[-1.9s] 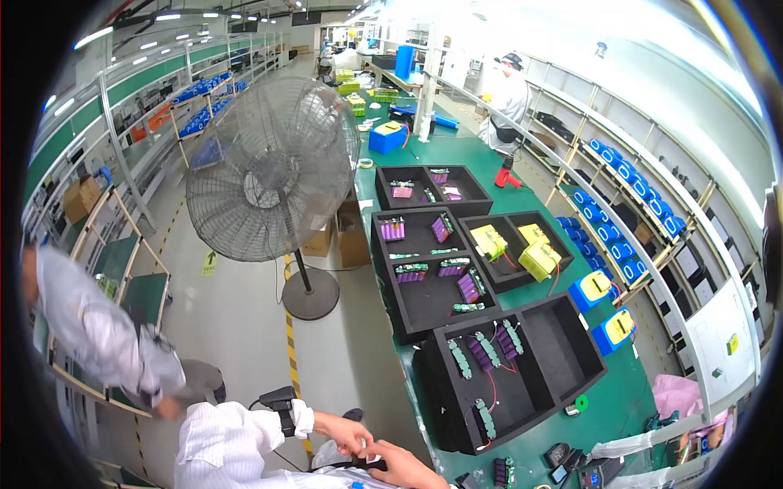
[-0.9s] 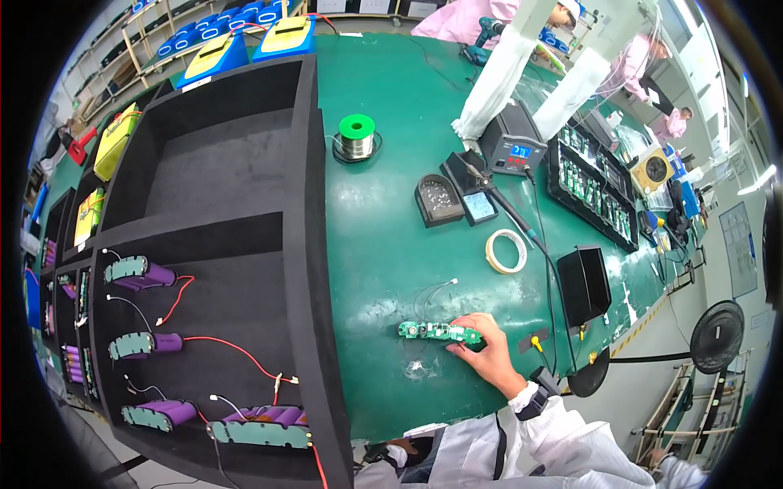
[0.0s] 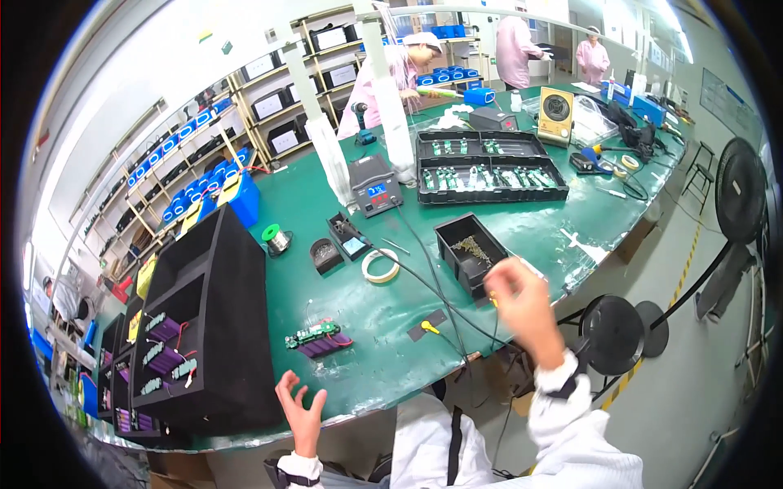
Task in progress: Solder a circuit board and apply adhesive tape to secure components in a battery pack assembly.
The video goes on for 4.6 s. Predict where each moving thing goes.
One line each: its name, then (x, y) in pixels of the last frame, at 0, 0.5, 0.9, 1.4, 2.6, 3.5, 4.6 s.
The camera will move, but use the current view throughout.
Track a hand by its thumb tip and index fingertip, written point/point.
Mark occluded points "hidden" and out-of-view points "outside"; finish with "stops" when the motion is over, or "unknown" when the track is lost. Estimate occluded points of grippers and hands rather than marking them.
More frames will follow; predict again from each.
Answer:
purple battery pack with green board: (318, 340) (318, 340) (323, 344) (343, 351) (344, 349) (346, 351) (352, 346)
white screwdriver: (531, 268) (531, 268) (427, 311) hidden hidden hidden hidden
left hand: (326, 395)/(294, 372) (344, 366)/(295, 342) (349, 351)/(336, 345) (367, 355)/(355, 346) (367, 359)/(359, 353) (360, 357)/(345, 349) (366, 353)/(356, 340)
right hand: (490, 286)/(490, 281) (549, 243)/(554, 243) (444, 262)/(446, 272) (330, 315)/(348, 331) (366, 347)/(357, 336) (380, 331)/(364, 323) (366, 345)/(356, 332)

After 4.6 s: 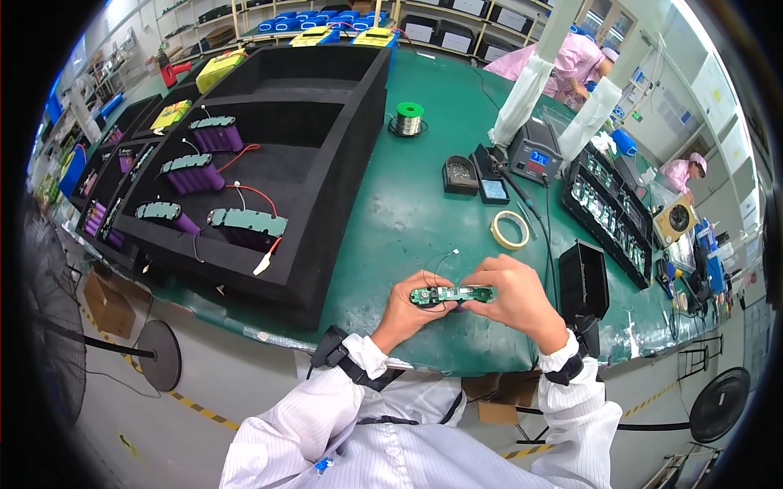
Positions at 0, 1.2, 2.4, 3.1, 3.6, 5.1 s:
small narrow green circuit board: hidden (463, 332) (444, 352) (440, 361) (450, 349) (454, 349)
white screwdriver: hidden hidden hidden (486, 356) (511, 290) (473, 264)
black soldering iron: (516, 189) (516, 189) (516, 189) (516, 189) (516, 189) (561, 387)
left hand: (452, 307)/(450, 288) (452, 372)/(434, 330) (458, 369)/(427, 311) (453, 394)/(446, 324) (454, 389)/(463, 318) (460, 378)/(464, 309)
right hand: (470, 305)/(469, 286) (457, 337)/(469, 327) (463, 346)/(457, 348) (452, 346)/(451, 346) (498, 291)/(506, 263) (549, 379)/(550, 369)

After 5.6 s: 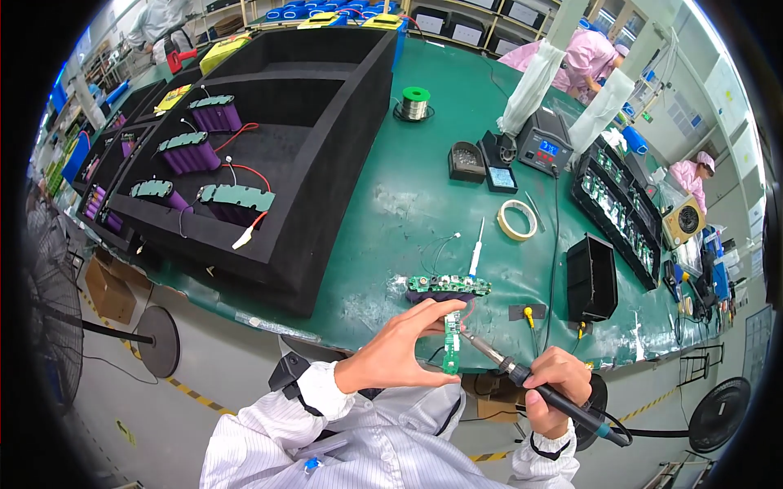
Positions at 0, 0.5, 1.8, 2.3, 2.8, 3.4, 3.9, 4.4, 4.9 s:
small narrow green circuit board: (451, 342) (453, 342) (431, 341) (431, 341) (431, 341) (432, 335) (433, 347) (427, 346) (422, 351)
black soldering iron: (552, 396) (552, 393) hidden outside outside (593, 460) (579, 382) (508, 346) (494, 341)
left hand: (453, 380)/(467, 303) (454, 379)/(468, 304) (425, 367)/(429, 298) (291, 390)/(284, 387) (406, 373)/(403, 330) (419, 367)/(423, 299) (419, 391)/(426, 302) (417, 397)/(424, 305) (411, 410)/(427, 312)
right hand: (526, 388)/(533, 380) (525, 388)/(532, 377) (637, 388)/(632, 384) outside outside (590, 474)/(595, 459) (555, 399)/(572, 377) (445, 358)/(492, 336) (435, 354)/(480, 330)

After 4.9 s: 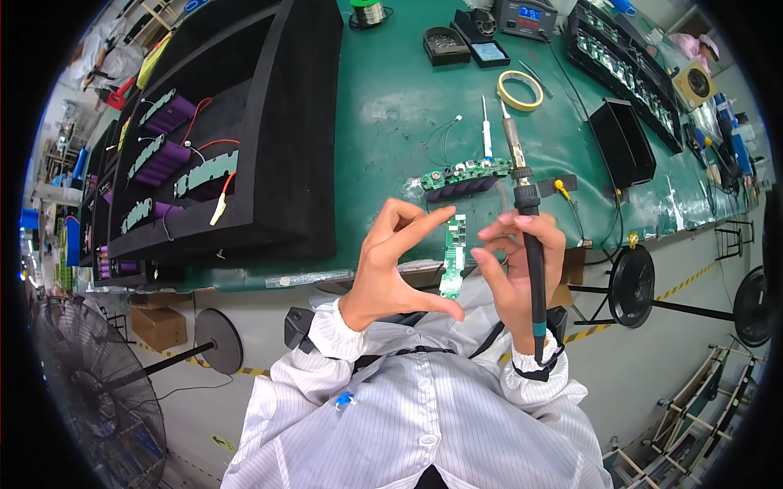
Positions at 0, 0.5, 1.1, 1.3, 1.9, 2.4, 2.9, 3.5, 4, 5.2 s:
small narrow green circuit board: (454, 257) (442, 248) (396, 231) (412, 228) (405, 222) (434, 249) (441, 264) stops
black soldering iron: (531, 227) (562, 210) (539, 14) (539, 27) (511, 44) stops
left hand: (462, 322)/(450, 210) (456, 314)/(433, 208) (432, 275)/(384, 198) (442, 265)/(404, 190) (443, 243)/(398, 178) (463, 290)/(425, 209) (470, 327)/(443, 229) (474, 329)/(445, 227) (475, 326)/(447, 228) (466, 331)/(443, 227)
right hand: (472, 254)/(513, 216) (536, 234)/(550, 194) (518, 18)/(521, 31) (519, 34)/(520, 35) (517, 48)/(505, 57) (493, 225)/(495, 190) (464, 261)/(462, 233) (466, 264)/(465, 238) (467, 255)/(466, 236) (471, 247)/(470, 235)

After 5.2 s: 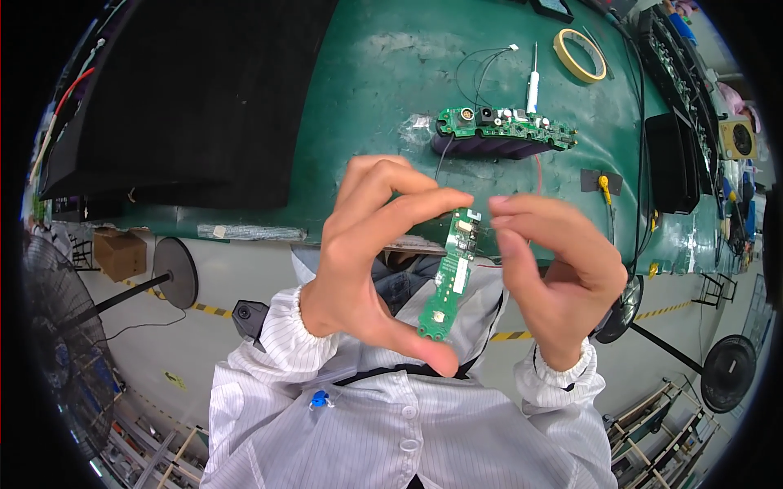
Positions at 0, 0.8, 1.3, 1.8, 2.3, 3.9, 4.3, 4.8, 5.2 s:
small narrow green circuit board: (451, 274) (447, 275) (453, 276) (457, 276) (409, 234) (375, 184) stops
roll of yellow masking tape: (580, 56) (580, 56) (580, 56) (580, 56) (580, 56) (538, 284) (518, 299) (549, 300) (555, 288)
left hand: (456, 367)/(458, 202) (417, 409)/(450, 202) (461, 376)/(460, 202) (462, 367)/(468, 200) (418, 289)/(411, 180) (496, 305)/(520, 277) (475, 325)/(479, 320) (472, 293)/(473, 281) (468, 257)/(472, 248)
right hand: (491, 241)/(497, 224) (471, 266)/(481, 241) (470, 266)/(481, 241) (473, 267)/(485, 244) (529, 258)/(537, 235) (504, 322)/(521, 310) (485, 329)/(501, 314) (539, 318)/(541, 313) (546, 312)/(548, 305)

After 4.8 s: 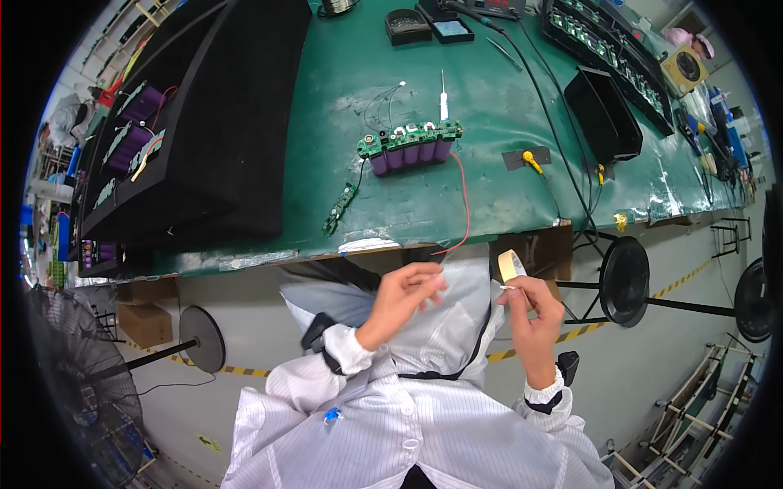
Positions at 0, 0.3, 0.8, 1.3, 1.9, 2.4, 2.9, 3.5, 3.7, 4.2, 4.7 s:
roll of yellow masking tape: (513, 274) (511, 259) (514, 222) (508, 218) (500, 219) (492, 224) (493, 221) (487, 206) (485, 204) (484, 211) (481, 225)
left hand: (443, 286)/(444, 277) (432, 257)/(435, 250) (472, 235)/(473, 221) (481, 240)/(484, 226) (466, 227)/(474, 221) (468, 239)/(471, 225) (466, 235)/(470, 230) (456, 235)/(468, 236) (457, 230)/(471, 229) (470, 238)/(471, 220) (464, 228)/(459, 217)
right hand: (507, 292)/(506, 286) (505, 281)/(503, 274) (503, 239)/(507, 235) (493, 233)/(498, 227) (495, 234)/(496, 229) (483, 234)/(484, 229) (480, 235)/(484, 230) (467, 246)/(466, 228) (471, 239)/(472, 223) (485, 223)/(484, 218) (480, 237)/(475, 200)

